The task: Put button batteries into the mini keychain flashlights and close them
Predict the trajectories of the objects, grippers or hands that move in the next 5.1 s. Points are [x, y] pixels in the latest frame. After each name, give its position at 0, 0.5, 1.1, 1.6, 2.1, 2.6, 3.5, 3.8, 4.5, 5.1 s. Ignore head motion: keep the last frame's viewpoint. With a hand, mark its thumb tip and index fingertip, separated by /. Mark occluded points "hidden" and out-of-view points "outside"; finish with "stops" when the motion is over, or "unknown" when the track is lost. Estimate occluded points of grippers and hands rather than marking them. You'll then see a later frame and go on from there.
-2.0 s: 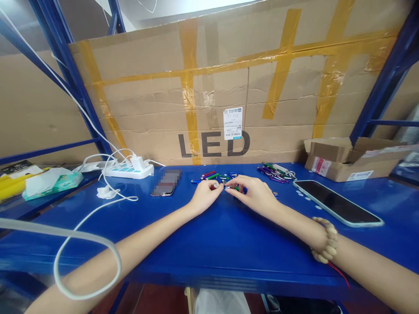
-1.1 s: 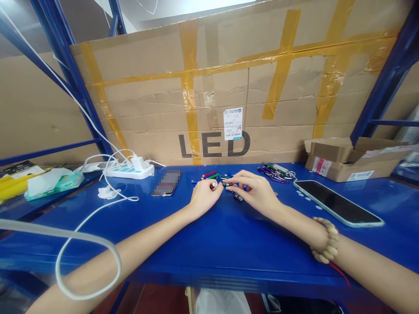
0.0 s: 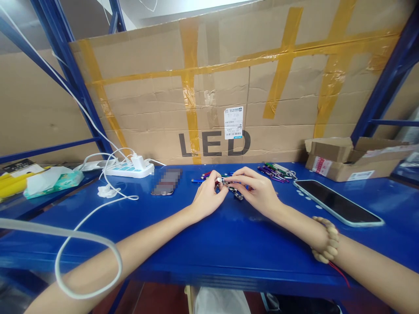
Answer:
red mini flashlight body: [218, 183] [218, 183] [220, 185] [219, 187] [222, 198] [224, 203] [229, 185] [231, 189] [229, 189] [211, 176]
left hand: [224, 186]/[220, 185] [222, 184]/[220, 187] [223, 187]/[221, 190] [223, 188]/[221, 192] [224, 198]/[223, 206] [223, 200]/[222, 209] [231, 190]/[234, 190] [230, 190]/[237, 192] [230, 189]/[235, 190] [217, 175]/[216, 175]
right hand: [233, 182]/[224, 180] [231, 183]/[222, 180] [230, 184]/[224, 182] [228, 186]/[226, 188] [227, 198]/[231, 202] [224, 203]/[236, 217] [235, 183]/[239, 196] [236, 186]/[241, 198] [233, 186]/[237, 201] [257, 168]/[258, 173]

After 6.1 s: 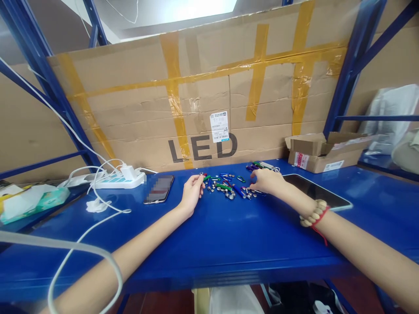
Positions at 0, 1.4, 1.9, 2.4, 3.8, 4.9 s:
red mini flashlight body: [200, 180] [208, 185] [206, 185] [209, 187] [213, 194] [213, 192]
flashlight end cap with red carabiner: hidden [224, 179] [222, 183] [223, 192] [218, 183] [219, 183]
left hand: [206, 174]/[205, 179] [222, 181]/[213, 187] [222, 183]/[209, 186] [223, 185]/[212, 189] [219, 197]/[212, 198] [218, 194]/[215, 198]
right hand: [251, 187]/[251, 181] [219, 181]/[217, 187] [218, 188]/[214, 186] [220, 194]/[217, 196] [220, 186]/[215, 185] [220, 184]/[213, 187]

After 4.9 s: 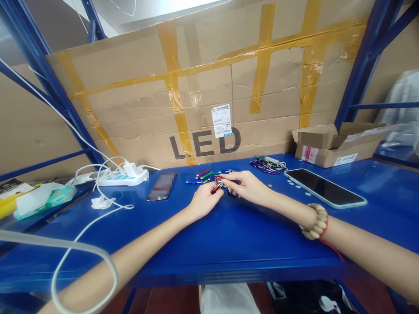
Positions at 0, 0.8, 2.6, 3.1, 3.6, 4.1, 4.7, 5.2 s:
red mini flashlight body: [215, 188] [206, 180] [210, 184] [215, 189] [211, 185] [250, 164] [255, 168] [255, 167]
flashlight end cap with red carabiner: [221, 179] [225, 184] [223, 176] [221, 177] [222, 181] [248, 152] [255, 157] [257, 158]
left hand: [220, 190]/[217, 195] [221, 177]/[209, 182] [221, 180]/[214, 188] [222, 186]/[216, 195] [216, 184]/[213, 190] [210, 183]/[207, 180] stops
right hand: [221, 180]/[215, 183] [220, 187]/[217, 192] [225, 179]/[226, 186] [222, 181]/[222, 187] [221, 184]/[220, 189] [251, 146]/[245, 153] [257, 152]/[254, 157] [260, 157]/[253, 153]

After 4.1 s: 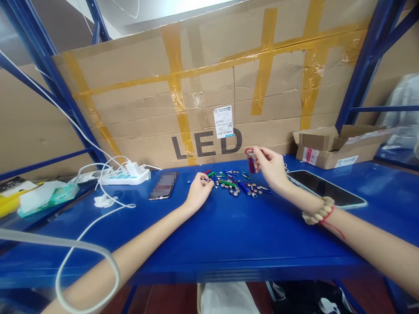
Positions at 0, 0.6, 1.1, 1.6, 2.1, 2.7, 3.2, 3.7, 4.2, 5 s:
flashlight end cap with red carabiner: [249, 153] [256, 158] [258, 160] [261, 162] hidden hidden hidden hidden hidden hidden
right hand: [253, 147]/[247, 154] [258, 154]/[255, 158] [261, 159]/[255, 154] [256, 162]/[259, 159] [255, 174]/[255, 170] [256, 176]/[260, 177] [256, 172]/[255, 167] [241, 160]/[243, 171] [229, 174]/[246, 187] [223, 192]/[241, 199]

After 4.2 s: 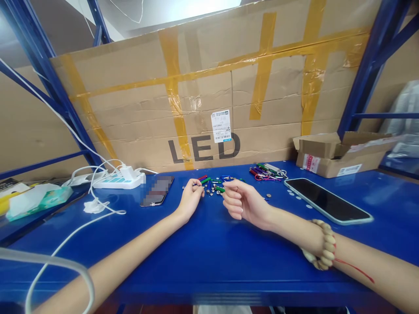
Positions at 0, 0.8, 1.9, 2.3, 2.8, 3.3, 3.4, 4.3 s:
left hand: [202, 189]/[201, 185] [203, 189]/[202, 186] [201, 189]/[200, 185] [209, 192]/[214, 186] [213, 197]/[219, 190] [217, 197]/[223, 194] [216, 196]/[224, 193] [208, 184]/[208, 183]
right hand: [223, 183]/[240, 197] [215, 203]/[234, 211] [211, 198]/[214, 192] [212, 199]/[215, 195] [221, 187]/[222, 184] [224, 185]/[225, 182] [224, 186]/[225, 183] [225, 194]/[221, 190]

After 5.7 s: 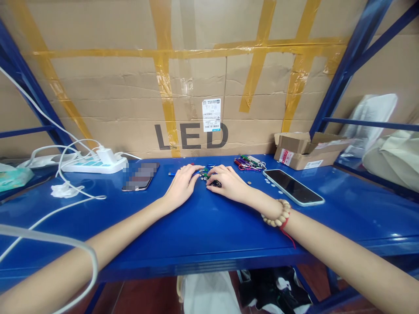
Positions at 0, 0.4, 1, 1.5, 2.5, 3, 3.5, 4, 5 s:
blue mini flashlight body: hidden hidden [204, 176] [203, 175] [202, 177] [203, 177] [205, 178] [200, 178] [190, 173]
left hand: [199, 174]/[204, 169] [202, 176]/[204, 174] [205, 179]/[207, 175] [207, 180]/[205, 174] [208, 181]/[209, 174] [209, 183]/[208, 173] [208, 183]/[208, 175] [208, 183]/[202, 178] [198, 174]/[195, 171]
right hand: [207, 187]/[207, 187] [208, 188]/[209, 187] [207, 174]/[204, 175] [207, 174]/[203, 174] [207, 176]/[204, 176] [206, 178]/[205, 180] [206, 178]/[206, 181] [205, 180]/[206, 177] [209, 183]/[206, 175]

